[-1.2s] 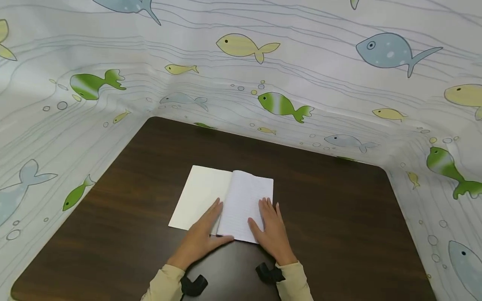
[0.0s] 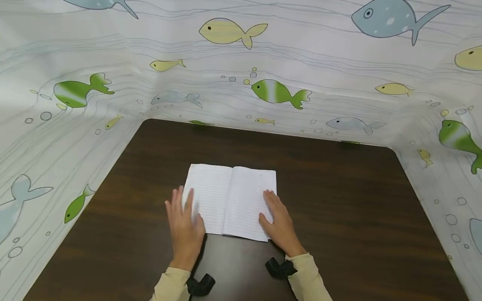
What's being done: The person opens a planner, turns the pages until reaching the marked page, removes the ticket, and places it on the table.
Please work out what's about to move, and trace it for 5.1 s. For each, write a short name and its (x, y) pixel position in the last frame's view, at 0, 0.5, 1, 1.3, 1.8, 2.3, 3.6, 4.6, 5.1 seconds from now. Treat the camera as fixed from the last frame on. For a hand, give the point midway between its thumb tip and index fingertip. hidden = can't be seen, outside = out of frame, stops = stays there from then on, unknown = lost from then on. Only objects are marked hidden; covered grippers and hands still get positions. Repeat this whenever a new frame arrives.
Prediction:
left hand: (193, 203) (229, 214) (226, 213) (219, 208) (229, 217) (230, 217) (234, 224) (224, 212) (227, 215)
right hand: (259, 204) (264, 200) (261, 203) (270, 198) (268, 201) (264, 204) (269, 203) (273, 198) (270, 201)

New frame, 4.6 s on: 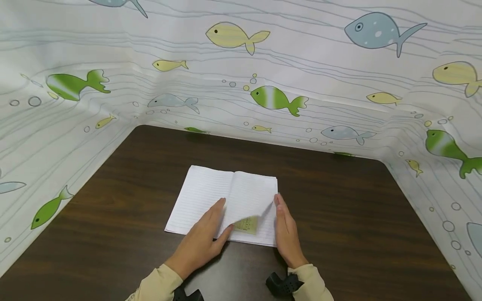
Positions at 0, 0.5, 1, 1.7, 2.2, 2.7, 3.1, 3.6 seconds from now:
yellow paper ticket: (246, 223) (246, 223) (252, 207) (257, 230) (292, 212) (303, 215) stops
left hand: (222, 215) (225, 219) (236, 233) (234, 250) (209, 214) (191, 213) (177, 204) unknown
right hand: (272, 202) (269, 205) (265, 208) (273, 208) (311, 195) (322, 196) (256, 219) unknown

